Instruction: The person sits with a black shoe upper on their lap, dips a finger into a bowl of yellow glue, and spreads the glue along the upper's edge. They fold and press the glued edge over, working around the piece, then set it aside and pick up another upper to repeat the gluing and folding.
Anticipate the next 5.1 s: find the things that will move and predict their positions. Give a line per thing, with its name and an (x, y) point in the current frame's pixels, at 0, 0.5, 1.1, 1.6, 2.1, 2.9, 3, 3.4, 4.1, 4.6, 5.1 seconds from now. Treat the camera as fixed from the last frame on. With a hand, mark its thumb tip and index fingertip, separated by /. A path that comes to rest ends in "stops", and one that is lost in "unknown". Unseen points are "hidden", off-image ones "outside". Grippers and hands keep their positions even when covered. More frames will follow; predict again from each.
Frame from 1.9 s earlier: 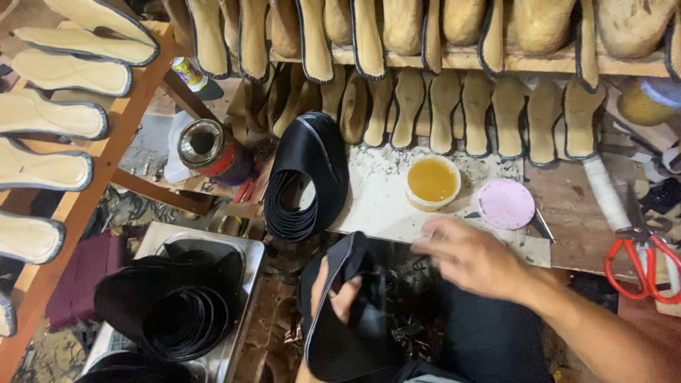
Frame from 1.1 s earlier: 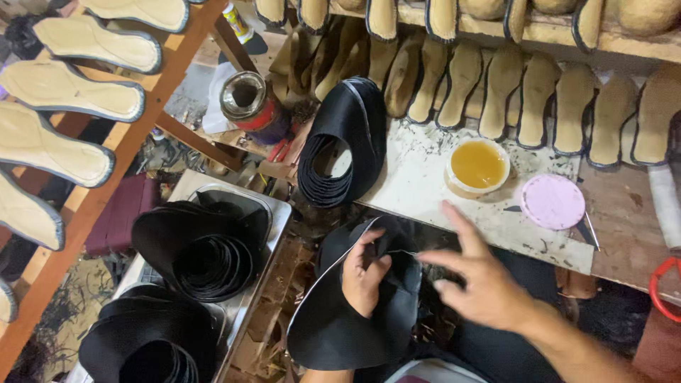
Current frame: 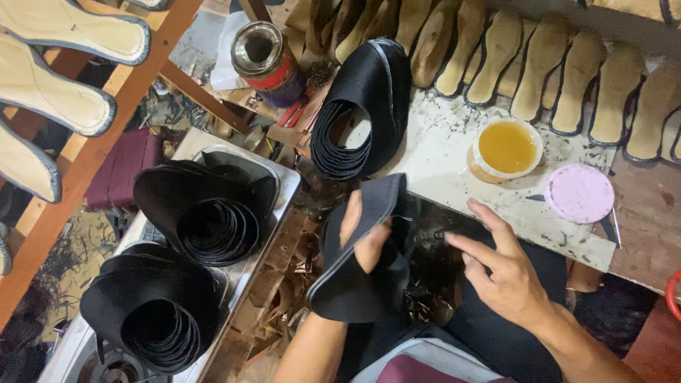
black shoe upper: (362, 261) (418, 252) (424, 294) (414, 273) (345, 267) (383, 299) (368, 299) (388, 302) (394, 274) (367, 281) (395, 288)
left hand: (385, 213)/(382, 198) (393, 229)/(394, 202) (421, 251)/(411, 235) (409, 254)/(410, 241) (402, 251)/(407, 251) (419, 256)/(432, 247) (423, 249)/(433, 241) (413, 240)/(426, 229) (365, 210)/(367, 196) (373, 210)/(380, 213) (404, 208)/(418, 205)
right hand: (468, 261)/(447, 240) (464, 258)/(464, 225) (431, 254)/(440, 217) (489, 203)/(515, 170) (499, 212)/(512, 208) (460, 272)/(437, 254) (461, 271)/(441, 255) (467, 269)/(439, 259) (501, 199)/(500, 174) (495, 207)/(507, 200) (453, 246)/(435, 225)

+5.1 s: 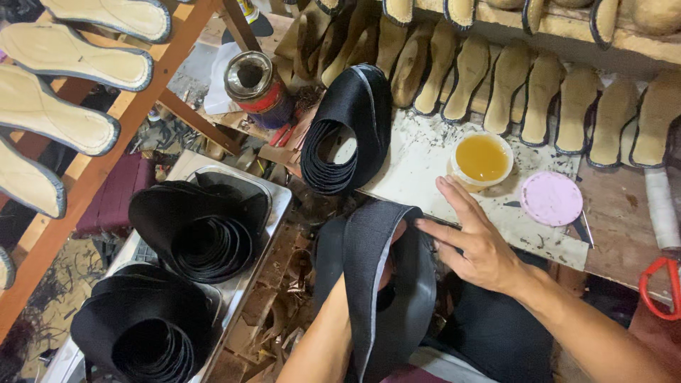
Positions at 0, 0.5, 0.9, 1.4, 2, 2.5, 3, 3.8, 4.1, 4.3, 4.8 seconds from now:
black shoe upper: (388, 287) (390, 284) (390, 287) (389, 278) (382, 257) (378, 266) (375, 275) (371, 272) (364, 268) (362, 266) (364, 288)
left hand: (392, 212)/(405, 209) (397, 219)/(416, 221) (397, 233)/(402, 261) (382, 217)/(398, 225) (396, 252)/(399, 258) (396, 256)/(410, 257) (387, 265)/(382, 281) (402, 269)/(414, 263) (397, 259)/(409, 253) (393, 252)/(405, 246) (368, 229)/(366, 208)
right hand: (440, 246)/(421, 227) (429, 252)/(429, 214) (435, 243)/(413, 225) (447, 260)/(426, 252) (474, 206)/(486, 171) (459, 294)/(439, 272) (454, 285)/(442, 287) (448, 280)/(428, 270) (456, 276)/(438, 269) (455, 271)/(442, 273) (483, 216)/(481, 197)

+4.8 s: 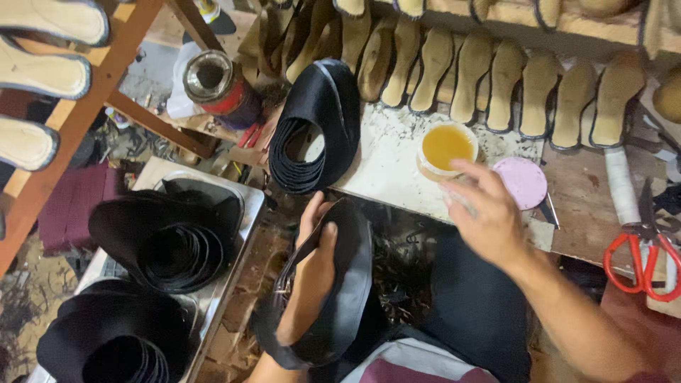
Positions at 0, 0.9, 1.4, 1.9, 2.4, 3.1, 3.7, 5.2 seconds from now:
black shoe upper: (332, 285) (356, 270) (356, 272) (368, 278) (369, 273) (329, 236) (352, 234) (363, 235)
left hand: (332, 226)/(331, 205) (362, 227)/(366, 210) (357, 228)/(366, 210) (380, 246)/(393, 259) (376, 237)/(391, 236) (365, 243)/(373, 238) (373, 234)/(387, 229) (380, 226)/(392, 220)
right hand: (447, 204)/(444, 186) (410, 258)/(397, 227) (414, 251)/(392, 244) (414, 241)/(396, 227) (420, 253)/(395, 245) (441, 187)/(446, 155) (415, 261)/(388, 252) (441, 189)/(445, 156)

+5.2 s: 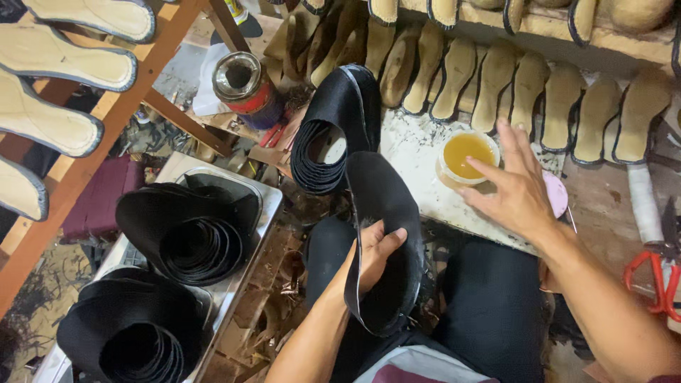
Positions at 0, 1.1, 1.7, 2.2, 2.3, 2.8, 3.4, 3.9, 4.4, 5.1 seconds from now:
black shoe upper: (385, 239) (377, 216) (368, 264) outside outside (577, 345) hidden hidden hidden hidden
left hand: (402, 232)/(414, 227) (402, 218)/(411, 212) (423, 255)/(426, 252) (496, 339)/(498, 315) (500, 333)/(499, 311) (488, 310)/(482, 300) (479, 303)/(475, 295) (440, 295)/(444, 287) (367, 272)/(371, 262) (357, 229)/(357, 216)
right hand: (464, 198)/(470, 165) (449, 277)/(429, 266) (432, 341)/(472, 285) outside outside (580, 348)/(599, 367) (520, 307)/(526, 299) (505, 331)/(516, 324) (491, 337)/(499, 327) (493, 321)/(503, 312)

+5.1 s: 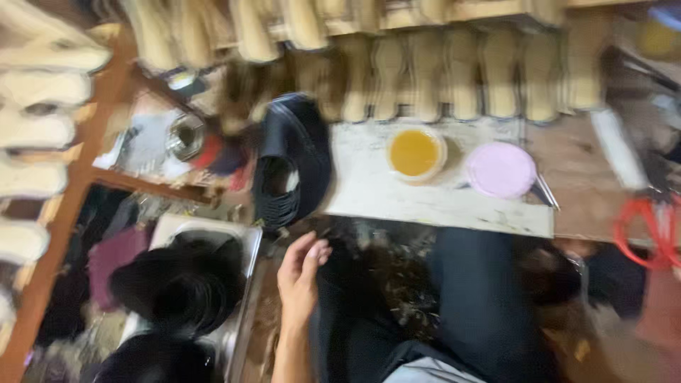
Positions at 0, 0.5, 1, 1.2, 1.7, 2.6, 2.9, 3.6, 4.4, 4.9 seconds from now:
black shoe upper: (293, 157) (293, 157) (262, 172) (275, 234) (351, 300) (342, 308) (343, 306) (337, 294) (328, 255) (335, 273)
left hand: (313, 250)/(314, 236) (270, 230)/(261, 220) (258, 227)/(264, 226) (289, 256)/(289, 247) (363, 265)/(370, 266) (399, 273)/(388, 279) (389, 269)/(377, 265) (358, 273)/(349, 247) (361, 266)/(365, 236) (359, 273)/(364, 238)
right hand: (495, 309)/(506, 297) (532, 247)/(544, 230) (483, 252)/(487, 227) (440, 260)/(440, 230) (402, 257)/(400, 227) (405, 270)/(402, 246) (406, 264)/(402, 240) (395, 200)/(400, 159) (397, 249)/(360, 244) (417, 268)/(380, 262)

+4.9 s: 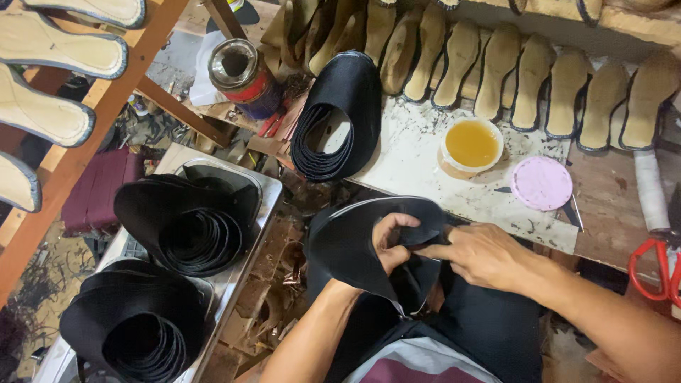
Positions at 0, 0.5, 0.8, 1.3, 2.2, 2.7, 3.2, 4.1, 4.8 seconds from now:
black shoe upper: (372, 250) (362, 239) (351, 247) (349, 248) (387, 259) (360, 259) (374, 265) (390, 277) (331, 265)
left hand: (405, 255)/(417, 223) (396, 247)/(405, 211) (376, 232)/(374, 200) (374, 236)/(371, 207) (402, 230)/(405, 204) (393, 227)/(387, 201) (392, 220)/(388, 201) (397, 242)/(402, 238) (392, 233)/(398, 225)
right hand: (457, 263)/(420, 250) (463, 253)/(427, 241) (483, 186)/(478, 161) (482, 193)/(486, 163) (446, 268)/(418, 253) (447, 262)/(417, 246) (438, 244)/(440, 208) (452, 192)/(472, 162) (443, 243)/(434, 218)

